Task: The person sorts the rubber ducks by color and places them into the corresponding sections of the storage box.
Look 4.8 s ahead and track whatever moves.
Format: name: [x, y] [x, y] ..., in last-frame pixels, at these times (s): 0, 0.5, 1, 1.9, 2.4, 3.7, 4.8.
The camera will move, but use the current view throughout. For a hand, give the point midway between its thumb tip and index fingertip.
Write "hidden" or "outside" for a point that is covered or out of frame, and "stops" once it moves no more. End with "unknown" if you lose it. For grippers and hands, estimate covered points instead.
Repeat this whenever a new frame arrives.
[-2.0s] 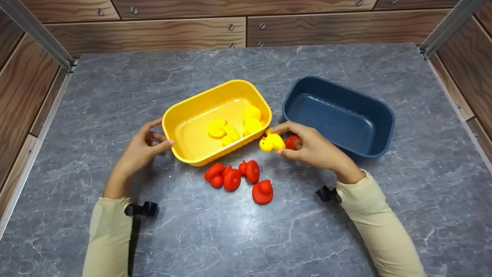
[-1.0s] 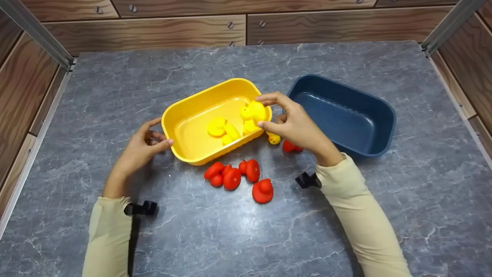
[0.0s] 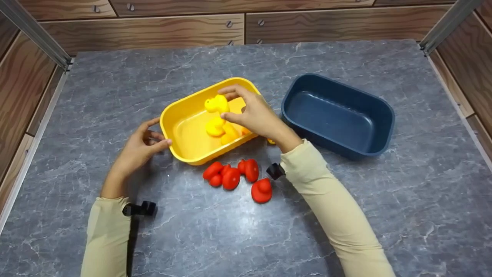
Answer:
yellow rubber duck: [218, 104] [208, 112] [187, 141] stops
right hand: [228, 109] [220, 117] [221, 121] [256, 124] [272, 131] [276, 144] [276, 155]

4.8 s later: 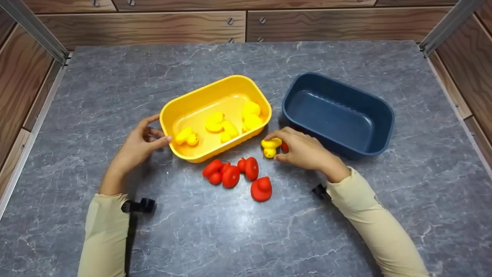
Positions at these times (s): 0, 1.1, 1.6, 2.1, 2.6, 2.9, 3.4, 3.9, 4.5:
yellow rubber duck: [271, 147] [269, 154] [273, 149] [284, 136] [270, 121] [256, 117] [240, 114] [223, 119] [201, 118]
right hand: [276, 154] [275, 155] [279, 149] [290, 135] [276, 123] [263, 118] [245, 116] [228, 119] [227, 119]

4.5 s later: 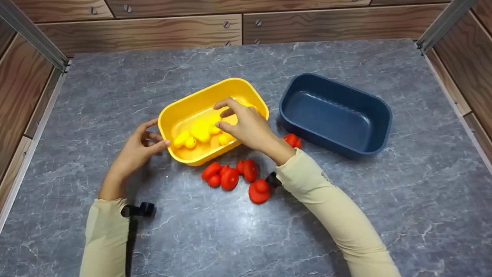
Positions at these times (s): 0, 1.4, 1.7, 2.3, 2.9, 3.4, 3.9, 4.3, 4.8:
red rubber duck: [259, 192] [259, 192] [259, 192] [259, 192] [259, 192] [259, 192] [261, 190] [261, 191] [268, 186]
left hand: [175, 135] [209, 142] [223, 145] [260, 156] [276, 177] [273, 185] [270, 188] [269, 189] [276, 183]
right hand: [224, 121] [343, 116] [372, 118] [395, 119] [393, 122] [387, 125] stops

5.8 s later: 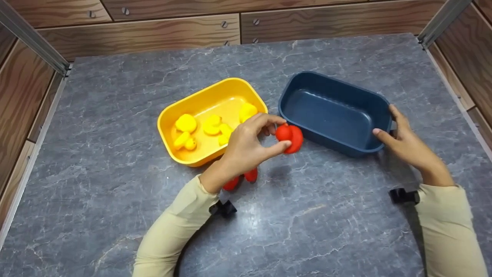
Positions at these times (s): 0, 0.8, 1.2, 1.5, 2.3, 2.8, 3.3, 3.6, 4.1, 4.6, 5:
red rubber duck: [289, 138] [316, 100] [315, 95] [317, 98] [306, 100] stops
left hand: [293, 138] [319, 102] [318, 95] [320, 98] [313, 113] [301, 140] [298, 151] [300, 148] [300, 147] [297, 147] [297, 151]

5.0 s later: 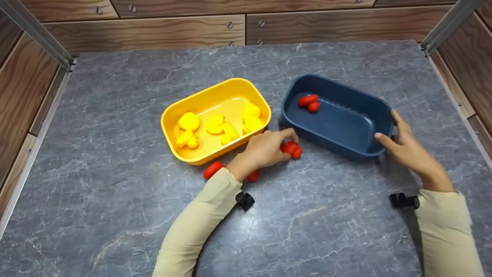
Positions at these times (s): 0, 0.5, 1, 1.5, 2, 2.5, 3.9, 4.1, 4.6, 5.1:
red rubber duck: [291, 149] [300, 147] [308, 139] [313, 123] [319, 109] [314, 104] [307, 123] stops
left hand: [299, 153] [306, 151] [311, 144] [316, 130] [322, 115] [319, 109] [302, 113] [297, 121] [282, 152] [271, 167]

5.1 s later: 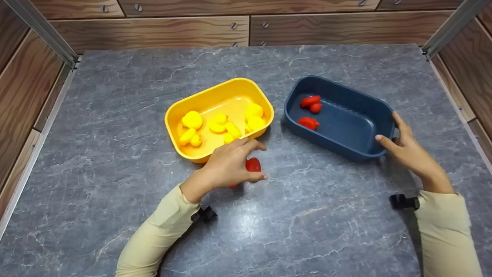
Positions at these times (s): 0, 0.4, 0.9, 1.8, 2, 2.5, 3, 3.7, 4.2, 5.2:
red rubber duck: [253, 166] [253, 166] [253, 166] [257, 159] [257, 156] [269, 147] [295, 134] [333, 119] [345, 114] [353, 112]
left hand: [273, 166] [269, 168] [265, 170] [267, 163] [267, 161] [277, 149] [300, 135] [336, 123] [348, 117] [358, 114]

